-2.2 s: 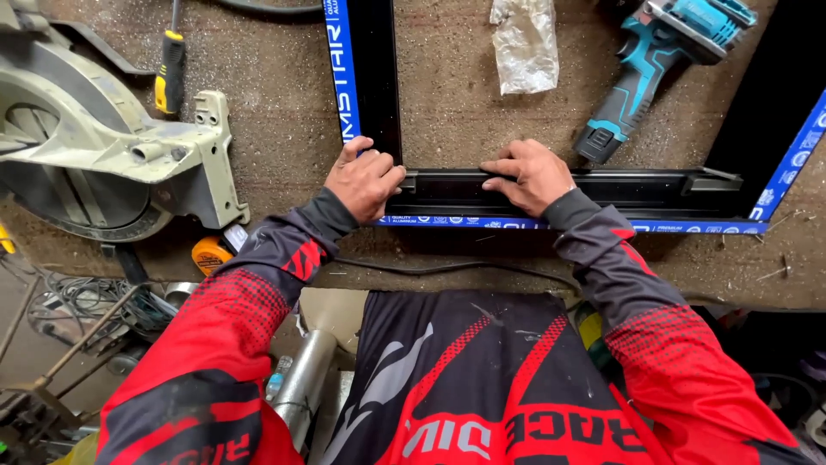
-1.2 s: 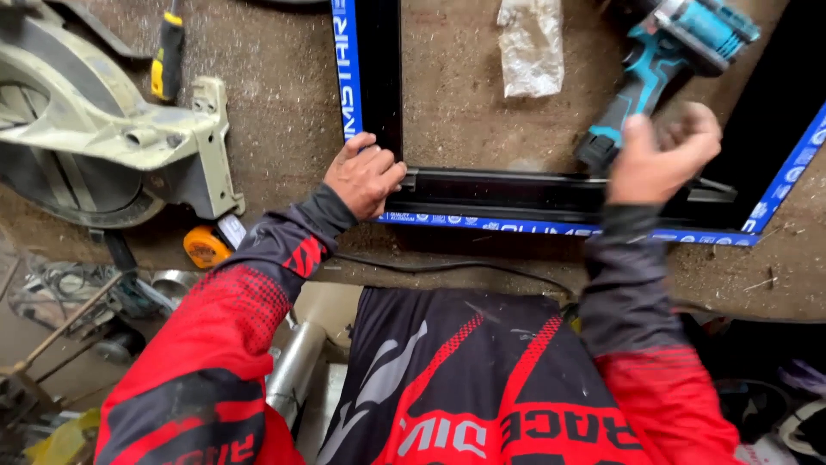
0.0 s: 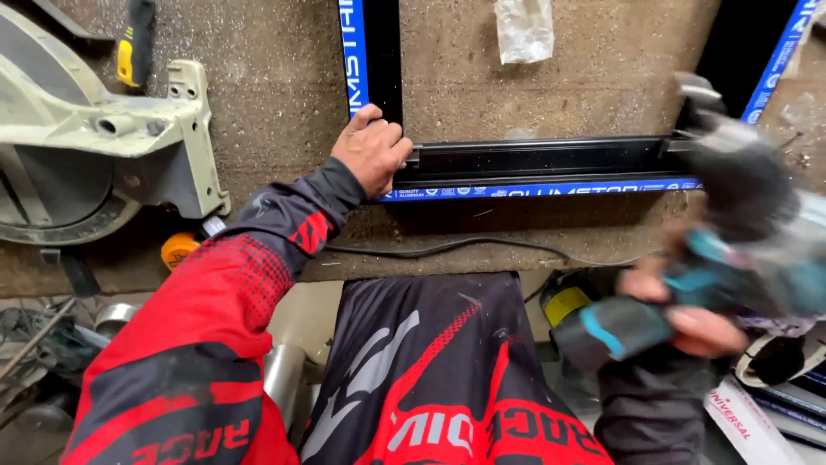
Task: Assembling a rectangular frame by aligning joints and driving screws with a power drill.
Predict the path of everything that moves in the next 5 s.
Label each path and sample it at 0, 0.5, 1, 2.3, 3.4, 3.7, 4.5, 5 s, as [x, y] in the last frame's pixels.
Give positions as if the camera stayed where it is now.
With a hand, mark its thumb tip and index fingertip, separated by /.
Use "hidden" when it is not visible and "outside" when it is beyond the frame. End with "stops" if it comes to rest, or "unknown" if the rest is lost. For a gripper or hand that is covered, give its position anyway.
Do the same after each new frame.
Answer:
teal cordless drill: [729, 252] [578, 260] [501, 259] [420, 236] [426, 225] [422, 222] [590, 343] [585, 350]
left hand: [389, 155]/[393, 155] [406, 160]/[400, 153] [393, 148]/[392, 152] [391, 144]/[392, 157] [405, 150]/[396, 145] [406, 151]/[394, 148] [399, 160]/[394, 147] [403, 159]/[401, 135]
right hand: [683, 322]/[688, 232] [529, 303]/[527, 271] [518, 290]/[519, 281] [453, 268]/[443, 201] [455, 274]/[448, 199] [456, 271]/[445, 192] [560, 367]/[575, 336] [560, 367]/[567, 357]

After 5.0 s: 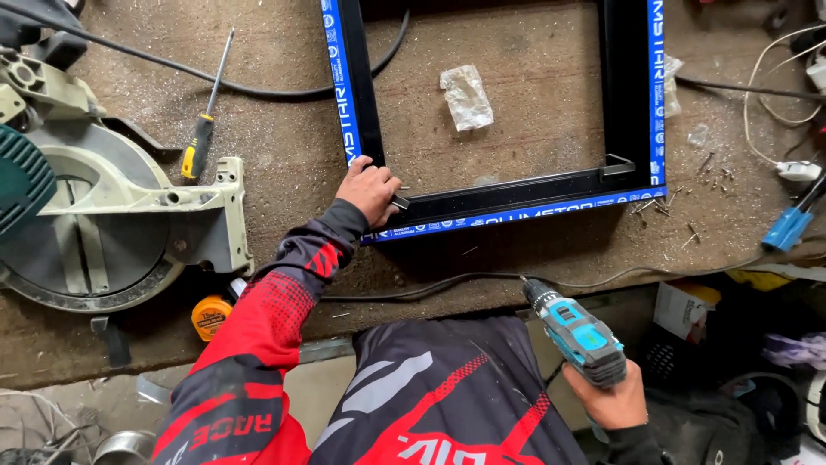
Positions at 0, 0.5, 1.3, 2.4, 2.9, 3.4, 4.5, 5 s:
teal cordless drill: [578, 336] [587, 346] [588, 346] [738, 337] outside outside [736, 219] [721, 200]
small screw: hidden hidden hidden hidden [755, 193] [734, 166] [624, 178] [631, 160]
left hand: [396, 210]/[392, 190] [408, 213]/[392, 199] [403, 213]/[392, 199] [687, 190]/[684, 190] [750, 187]/[744, 186] [731, 159]/[728, 163] [614, 166]/[609, 158] [609, 168]/[604, 161]
right hand: [567, 368]/[571, 359] [575, 379]/[587, 389] [574, 379]/[582, 382] [715, 362]/[744, 342] [813, 305]/[817, 286] [787, 274]/[780, 246] [739, 246]/[735, 213] [730, 208]/[717, 191]

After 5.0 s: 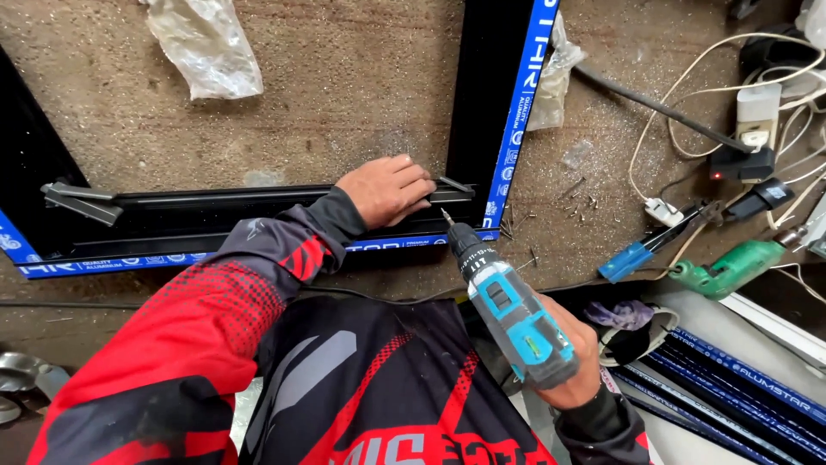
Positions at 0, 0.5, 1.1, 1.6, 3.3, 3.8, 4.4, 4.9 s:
teal cordless drill: [514, 316] [508, 304] [511, 287] [494, 301] [594, 364] [561, 398] [605, 433] [564, 395]
small screw: [445, 214] [432, 205] [429, 204] [426, 203] hidden hidden hidden hidden
left hand: [432, 201]/[430, 187] [423, 193]/[429, 191] [416, 194]/[427, 191] [418, 186]/[424, 188] [430, 187]/[437, 178] [532, 189]/[528, 188] [499, 250]/[524, 226] [543, 204]/[538, 206]
right hand: [517, 333]/[518, 300] [512, 331]/[521, 288] [511, 329]/[519, 276] [502, 315]/[497, 264] [568, 389]/[577, 367] [522, 408]/[526, 396] [555, 425]/[567, 405] [561, 394]/[531, 384]

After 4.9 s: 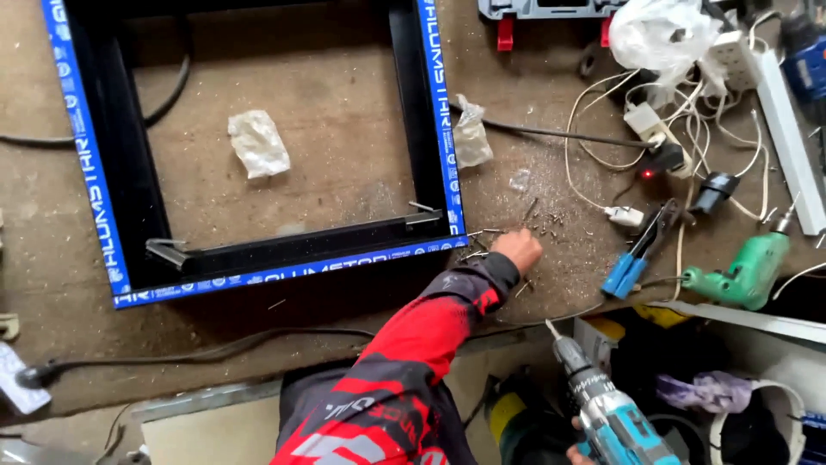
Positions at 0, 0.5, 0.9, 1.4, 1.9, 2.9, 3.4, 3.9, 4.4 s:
teal cordless drill: [613, 420] [633, 405] [469, 345] [292, 354] [309, 316] [330, 310] [342, 312] [327, 311] [402, 323]
metal window hinge: [167, 252] [167, 252] [167, 252] [167, 252] [171, 249] [202, 261] [201, 261] [206, 262] [208, 263]
small screw: hidden hidden [334, 251] [135, 279] [234, 237] [238, 245] [250, 244] [250, 238] [243, 241]
left hand: [529, 244]/[527, 249] [509, 260]/[516, 253] [324, 252]/[323, 243] [123, 281]/[126, 259] [153, 259]/[151, 217] [199, 259]/[192, 245] [200, 267]/[182, 254] [191, 266]/[185, 254] [196, 271]/[199, 255]
right hand: [608, 417]/[575, 418] [573, 405]/[598, 378] [430, 370]/[425, 339] [272, 399]/[273, 348] [278, 356]/[294, 312] [294, 344]/[301, 320] [303, 347]/[312, 318] [286, 348]/[291, 316] [282, 346]/[297, 336]

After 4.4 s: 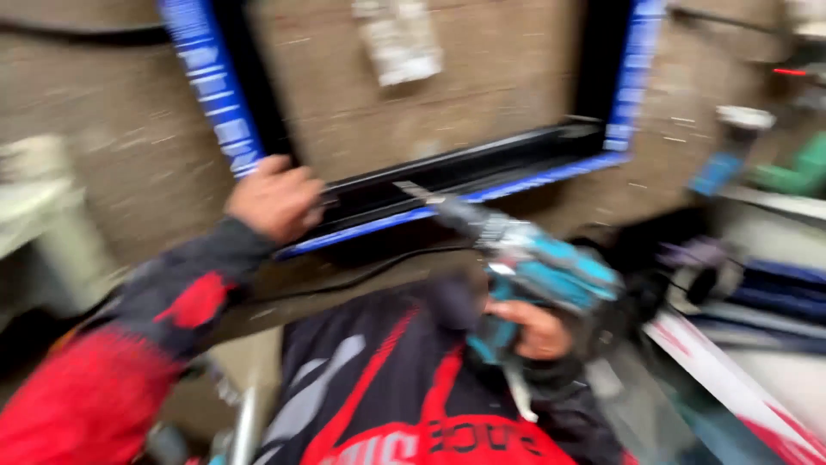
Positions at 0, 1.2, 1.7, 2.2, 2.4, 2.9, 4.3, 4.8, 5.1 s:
teal cordless drill: [658, 291] [445, 270] [553, 273] [469, 273] [469, 272] [450, 279] [310, 303] [309, 293] [311, 296]
small screw: [401, 185] [435, 172] [430, 176] [334, 214] [339, 218] [334, 219] hidden hidden hidden
left hand: [319, 212]/[319, 193] [308, 205]/[300, 196] [291, 211]/[298, 199] [293, 177]/[288, 191] [283, 186]/[287, 194] [280, 218]/[282, 209] [304, 190]/[299, 210] [311, 192]/[307, 211] [314, 193]/[310, 212]
right hand: [489, 302]/[499, 290] [516, 298]/[508, 259] [512, 301]/[506, 263] [441, 302]/[436, 302] [447, 304]/[437, 303] [429, 302]/[427, 302] [340, 304]/[313, 246] [333, 303]/[309, 242] [333, 301]/[311, 243]

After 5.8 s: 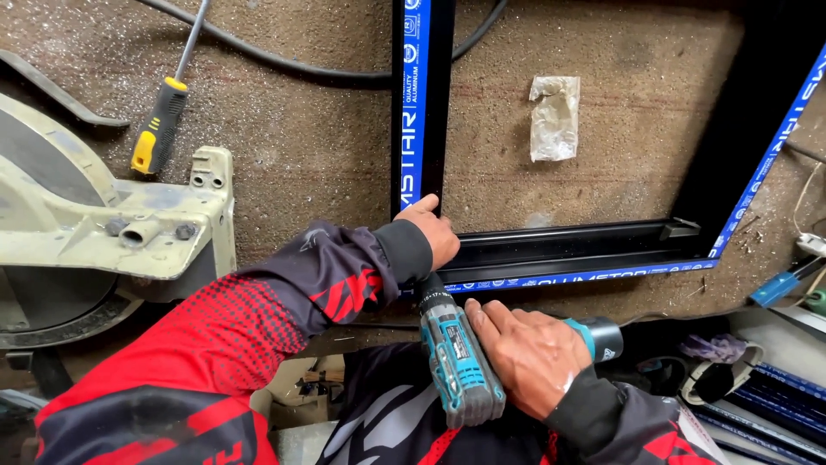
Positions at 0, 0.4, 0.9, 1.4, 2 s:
teal cordless drill: [462, 359] [549, 412] [585, 429] [597, 434] [743, 277]
left hand: [430, 239]/[423, 256] [401, 257]/[417, 255] [433, 251]/[437, 239] [453, 237]/[455, 228] [469, 225]/[466, 203]
right hand: [489, 352]/[470, 301] [556, 444]/[546, 366] [581, 459]/[594, 426] [581, 460]/[593, 458] [714, 301]/[759, 285]

